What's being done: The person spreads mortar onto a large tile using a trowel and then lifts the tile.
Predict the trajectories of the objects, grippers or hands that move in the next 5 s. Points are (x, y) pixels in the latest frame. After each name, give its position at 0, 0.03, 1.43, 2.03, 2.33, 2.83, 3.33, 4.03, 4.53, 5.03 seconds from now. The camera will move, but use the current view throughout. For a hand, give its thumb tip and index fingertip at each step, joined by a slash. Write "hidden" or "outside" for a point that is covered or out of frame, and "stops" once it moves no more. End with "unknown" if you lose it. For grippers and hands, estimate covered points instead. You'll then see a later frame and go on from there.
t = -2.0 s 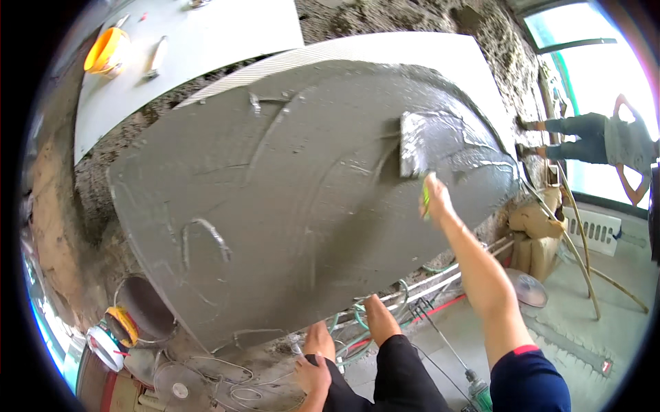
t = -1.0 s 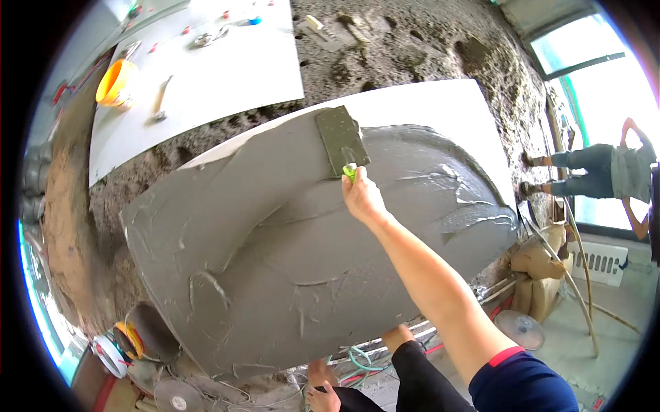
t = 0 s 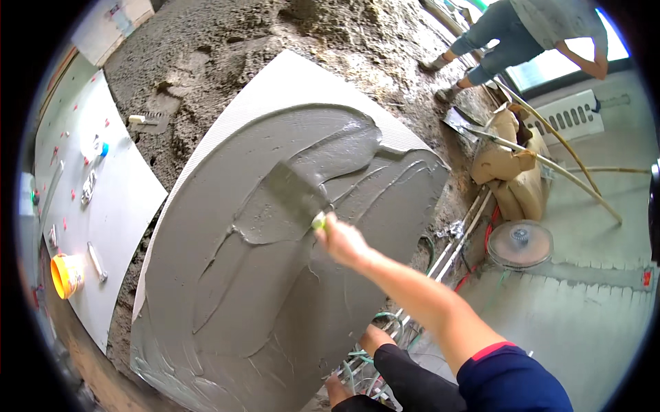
green-handled trowel: (302, 202) (315, 186) (301, 104) (270, 156) (389, 173) (373, 205) (247, 311) (290, 95) (313, 74) (336, 72)
right hand: (317, 235)/(328, 230) (329, 219)/(340, 216) (296, 124)/(288, 139) (288, 186)/(302, 182) (394, 193)/(401, 198) (389, 226)/(386, 238) (278, 328)/(285, 316) (310, 105)/(319, 102) (325, 76)/(334, 84) (351, 90)/(359, 84)

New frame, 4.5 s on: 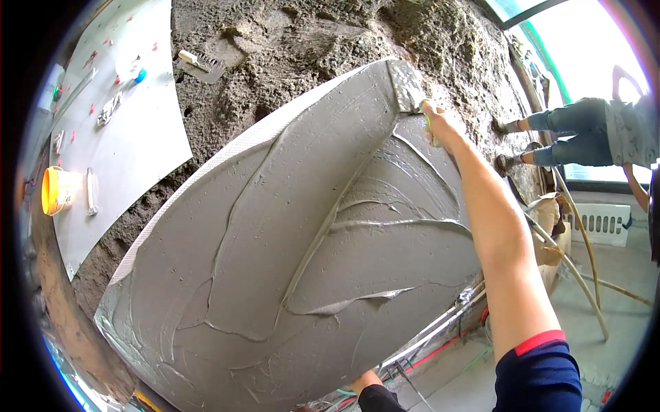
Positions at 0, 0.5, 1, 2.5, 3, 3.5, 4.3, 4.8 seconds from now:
green-handled trowel: (410, 95) (438, 105) (424, 144) (359, 123) (224, 234) (345, 141) (249, 119) (317, 87)
right hand: (424, 104)/(427, 115) (446, 133)/(454, 129) (413, 161)/(419, 169) (368, 134)/(365, 151) (238, 269)/(254, 267) (359, 171)/(374, 172) (277, 134)/(282, 144) (339, 94)/(343, 98)

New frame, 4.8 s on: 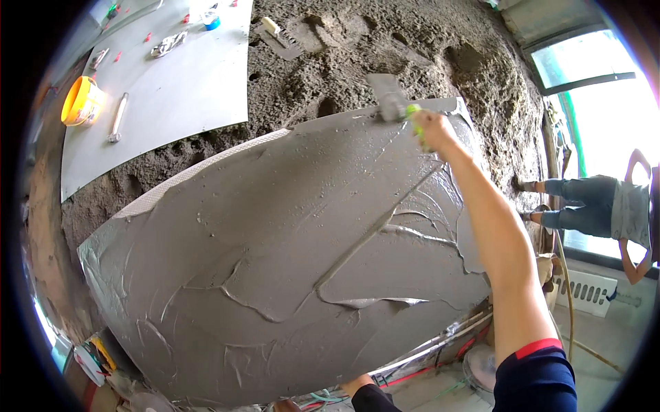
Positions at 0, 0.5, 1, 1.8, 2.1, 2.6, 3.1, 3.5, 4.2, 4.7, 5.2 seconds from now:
green-handled trowel: (393, 103) (389, 152) (216, 194) (167, 245) (181, 174) (195, 210) (127, 317) (110, 256) (143, 206) (126, 306) (173, 357)
right hand: (411, 116)/(409, 120) (400, 178)/(398, 181) (252, 220)/(249, 205) (197, 264)/(196, 247) (200, 186)/(211, 181) (215, 228)/(221, 227) (145, 331)/(145, 314) (123, 272)/(126, 257) (161, 223)/(176, 211) (133, 307)/(139, 291) (197, 377)/(202, 366)

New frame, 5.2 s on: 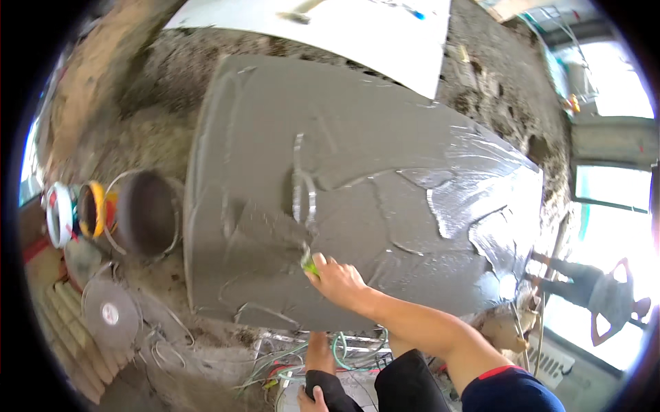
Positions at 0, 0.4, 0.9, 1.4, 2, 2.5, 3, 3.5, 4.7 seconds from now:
green-handled trowel: (284, 239) (455, 180) (515, 247) (429, 216) (247, 280) (368, 272) (494, 280) (441, 296) (432, 331)
left hand: (318, 387)/(304, 387) (330, 381)/(307, 381) (325, 378)/(297, 377) (320, 378)/(293, 375) (313, 387)/(294, 383) (321, 387)/(300, 382) (331, 380)/(299, 382) (325, 383)/(295, 382) (304, 390)/(280, 383)
right hand: (312, 274)/(324, 263) (451, 205)/(456, 209) (513, 254)/(504, 260) (436, 247)/(435, 250) (259, 317)/(275, 314) (367, 311)/(378, 310) (490, 298)/(489, 300) (435, 324)/(433, 325) (416, 350)/(413, 351)

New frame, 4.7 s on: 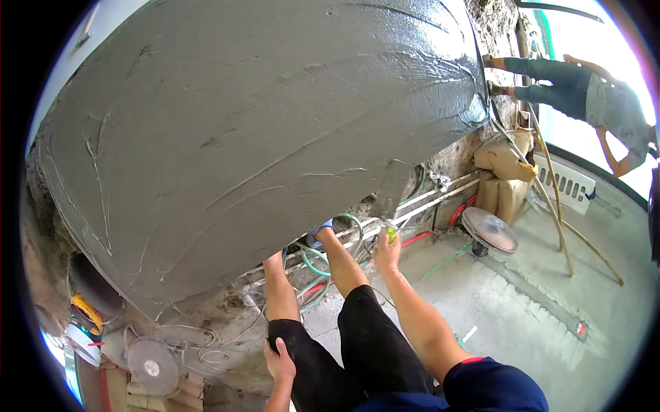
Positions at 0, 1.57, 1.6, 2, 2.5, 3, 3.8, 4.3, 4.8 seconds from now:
green-handled trowel: (390, 200) (236, 309) (227, 308) (190, 298) (110, 168) outside (452, 75) (446, 69) outside
left hand: (279, 340)/(265, 340) (297, 333)/(284, 336) (297, 332)/(284, 335) (290, 329)/(282, 331) (277, 333)/(271, 331) (282, 322)/(272, 323) (284, 305)/(267, 315) (277, 280)/(256, 293) (288, 279)/(268, 294)
right hand: (382, 232)/(381, 233) (272, 322)/(274, 304) (263, 325)/(265, 307) (222, 307)/(219, 290) (136, 193)/(145, 176) (248, 15)/(266, 18) (450, 88)/(447, 93) (451, 73)/(442, 76) outside

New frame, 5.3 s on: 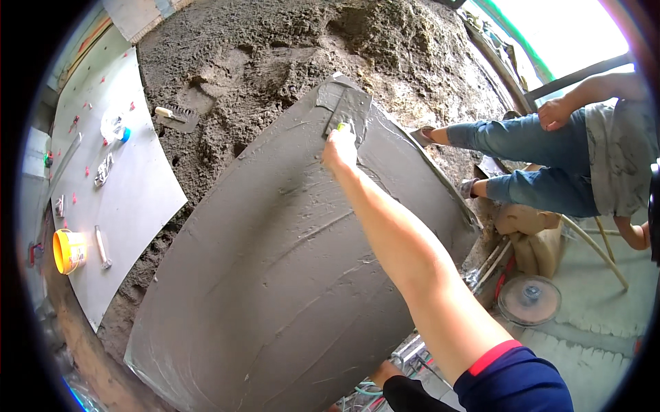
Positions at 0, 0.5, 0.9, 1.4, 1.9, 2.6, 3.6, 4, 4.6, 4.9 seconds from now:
green-handled trowel: (348, 117) (380, 154) (423, 230) (472, 257) (428, 290) outside outside outside outside outside
right hand: (333, 130)/(343, 131) (365, 167)/(367, 170) (419, 231)/(418, 238) (476, 276)/(466, 280) (436, 305)/(432, 305) outside outside outside outside outside

